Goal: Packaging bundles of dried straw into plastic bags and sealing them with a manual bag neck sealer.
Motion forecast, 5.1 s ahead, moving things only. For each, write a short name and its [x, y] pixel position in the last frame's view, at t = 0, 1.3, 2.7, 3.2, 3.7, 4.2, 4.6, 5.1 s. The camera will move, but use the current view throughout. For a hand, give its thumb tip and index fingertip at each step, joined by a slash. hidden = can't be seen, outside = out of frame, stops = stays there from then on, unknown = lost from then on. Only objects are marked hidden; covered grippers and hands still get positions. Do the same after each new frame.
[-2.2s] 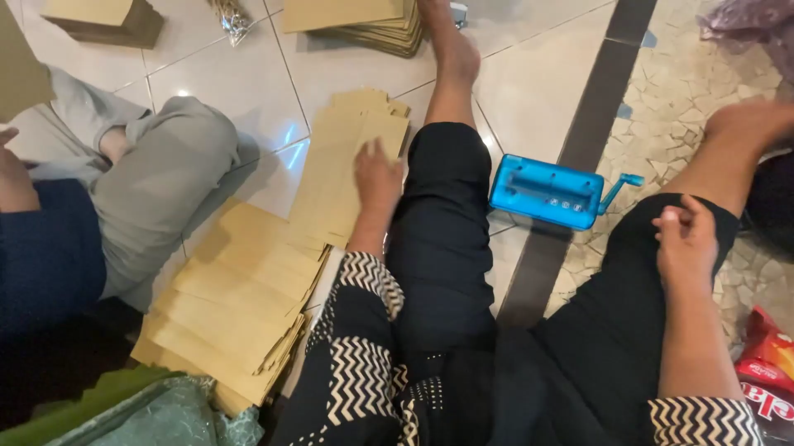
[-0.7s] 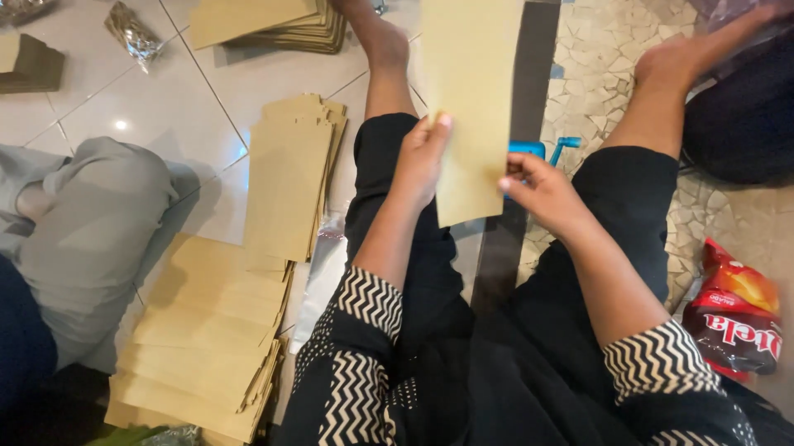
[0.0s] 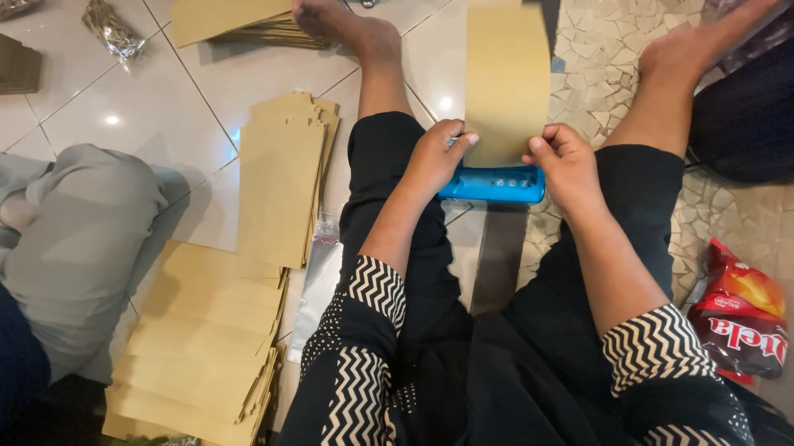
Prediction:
brown paper sheet: [506, 87] [485, 137] [478, 137] stops
blue hand-crank shredder top: [494, 185] [495, 183] [490, 169] [488, 169] [486, 171] [484, 168] stops
left hand: [472, 135]/[471, 139] [478, 145]/[471, 148] [512, 195]/[523, 187] stops
right hand: [537, 139]/[535, 135] [525, 205]/[547, 156] [561, 138]/[569, 131] [575, 190]/[578, 172] [557, 224]/[557, 210] [542, 138]/[545, 134] [566, 206]/[563, 186] [545, 217]/[551, 201]

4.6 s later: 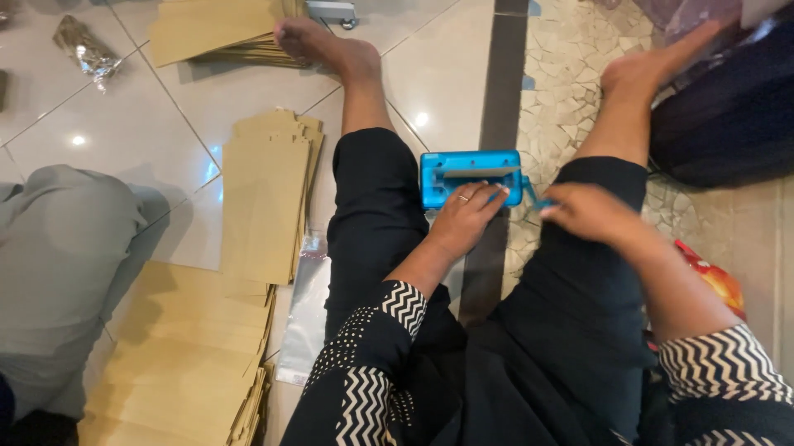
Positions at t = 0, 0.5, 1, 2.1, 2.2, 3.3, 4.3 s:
blue hand-crank shredder top: [470, 178] [470, 178] [471, 179] [471, 177] [473, 177] [488, 153] [498, 119]
bunch of shredded paper strips: hidden hidden hidden hidden hidden [467, 186] [488, 182]
left hand: [495, 205]/[506, 194] [494, 203]/[506, 193] [493, 204]/[505, 194] [486, 200]/[501, 186] [475, 195]/[486, 173] [429, 186]/[412, 165] [455, 166]/[458, 166]
right hand: [546, 216]/[543, 196] [526, 227]/[531, 211] [522, 191]/[520, 178] [534, 187]/[547, 176] [521, 179]/[532, 141] [486, 175]/[472, 122] [488, 138]/[491, 88]

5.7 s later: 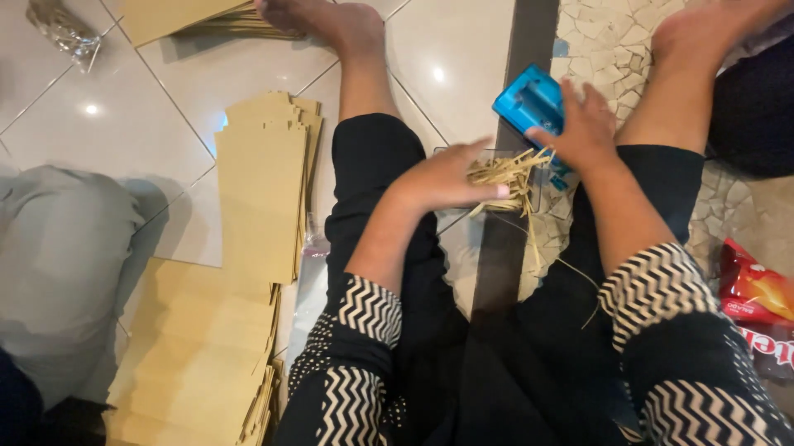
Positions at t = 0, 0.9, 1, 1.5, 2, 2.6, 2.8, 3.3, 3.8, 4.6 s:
bunch of shredded paper strips: [511, 178] [484, 187] [484, 187] [484, 187] [484, 187] [484, 187] [484, 187] [484, 187] [484, 187] [468, 181]
clear plastic bag: hidden hidden hidden [329, 242] [307, 239] [499, 268] [510, 269] [498, 304] [407, 238] [321, 91]
left hand: [508, 195]/[493, 136] [325, 237]/[308, 232] [332, 224]/[313, 210] [330, 206]/[330, 214] [283, 180]/[298, 172] [485, 302]/[486, 255] [485, 283]/[496, 281] [482, 299]/[474, 293] [406, 328]/[416, 259] [361, 90]/[351, 72]
right hand: [529, 130]/[564, 78] [584, 203]/[597, 172] [583, 205]/[595, 174] [584, 205]/[594, 174] [586, 221]/[591, 192] [517, 260]/[528, 252] [541, 271]/[564, 215] [526, 327]/[528, 317] [449, 319]/[447, 312] [459, 216]/[450, 182]

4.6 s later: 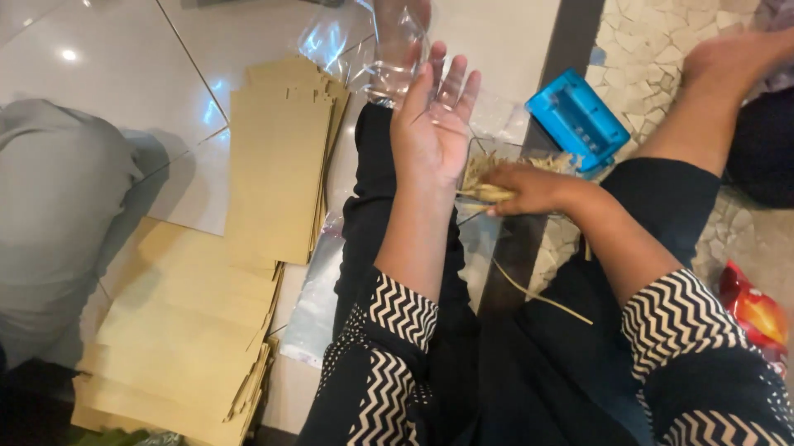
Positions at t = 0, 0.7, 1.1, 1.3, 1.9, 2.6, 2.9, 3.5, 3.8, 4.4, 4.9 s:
bunch of shredded paper strips: [499, 181] [515, 172] [506, 169] [504, 173] [508, 169] [520, 160] [511, 158] [510, 158] [529, 156] [508, 155] [534, 146]
clear plastic bag: [385, 62] [420, 75] [430, 65] [444, 69] [454, 93] [464, 104] [461, 105] [459, 84] [483, 87] [461, 77] [505, 90]
left hand: [430, 68]/[419, 46] [437, 82]/[420, 72] [468, 94]/[458, 78] [463, 101]/[455, 78] [470, 104]/[462, 83] [506, 122]/[481, 95] [500, 119]/[466, 89] [492, 106]/[471, 77] [529, 128]/[492, 83] [499, 117]/[462, 79] [535, 150]/[505, 93]
right hand: [489, 215]/[479, 179] [538, 156]/[532, 148] [535, 162]/[510, 131] [526, 162]/[500, 137] [520, 152]/[519, 131] [526, 132]/[532, 130] [499, 156]/[503, 127] [518, 149]/[515, 140] [524, 138]/[552, 123] [518, 164]/[523, 138] [516, 139]/[571, 97]

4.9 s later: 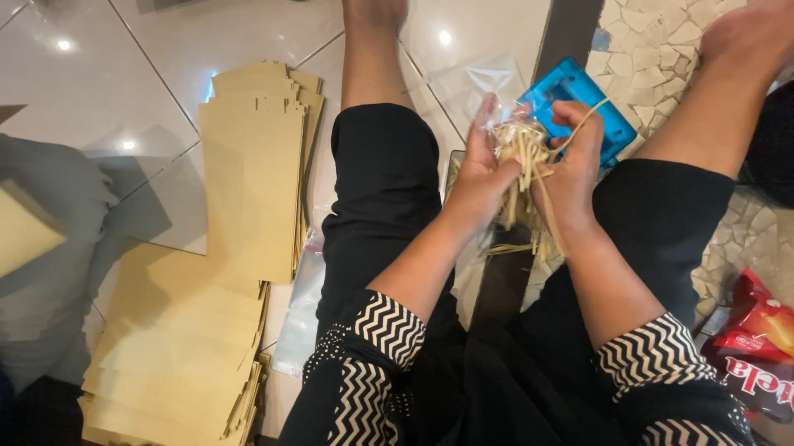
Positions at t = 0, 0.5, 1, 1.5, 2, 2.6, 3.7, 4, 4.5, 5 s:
bunch of shredded paper strips: [522, 159] [514, 171] [478, 161] [486, 166] [480, 155] [478, 155] [509, 157] [484, 143] [510, 151] [469, 126]
clear plastic bag: [486, 99] [459, 105] [426, 109] [441, 110] [420, 109] [416, 98] [468, 111] [431, 113] [462, 111] [419, 97]
left hand: [522, 166]/[487, 101] [517, 142]/[492, 101] [472, 123]/[431, 89] [482, 132]/[441, 98] [462, 119]/[438, 90] [459, 110]/[431, 79] [528, 149]/[509, 120] [473, 120]/[467, 105] [532, 144]/[519, 124] [489, 123]/[472, 99]
right hand: [499, 155]/[562, 106] [509, 144]/[543, 119] [499, 207]/[504, 181] [529, 190]/[504, 171] [498, 178]/[491, 146] [496, 244]/[496, 162] [508, 136]/[544, 117] [486, 178]/[517, 135] [508, 144]/[567, 114] [482, 183]/[500, 147]

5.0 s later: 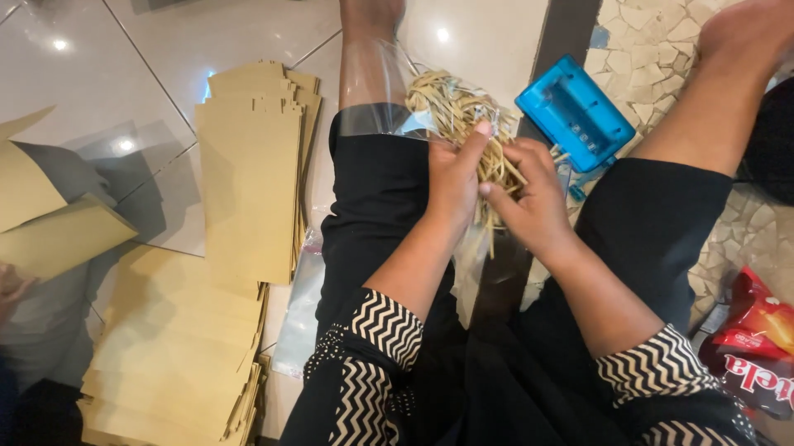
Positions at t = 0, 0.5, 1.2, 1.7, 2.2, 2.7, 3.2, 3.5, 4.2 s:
bunch of shredded paper strips: [469, 128] [472, 127] [466, 110] [430, 103] [465, 104] [422, 96] [437, 87] [401, 87] [438, 109]
clear plastic bag: [419, 99] [424, 105] [450, 103] [421, 97] [459, 100] [418, 95] [437, 87] [401, 87] [438, 109]
left hand: [489, 125]/[471, 101] [523, 138]/[509, 115] [528, 144]/[514, 118] [489, 126]/[472, 102] [528, 154]/[522, 125] [497, 133]/[478, 106] [495, 126]/[506, 118] [458, 112]/[456, 96] [494, 142]/[502, 135]
right hand: [482, 184]/[500, 148] [509, 145]/[520, 145] [525, 124]/[545, 90] [507, 167]/[513, 161] [536, 134]/[548, 97] [509, 155]/[509, 149] [502, 139]/[530, 108] [508, 174]/[519, 156] [507, 169]/[513, 160]

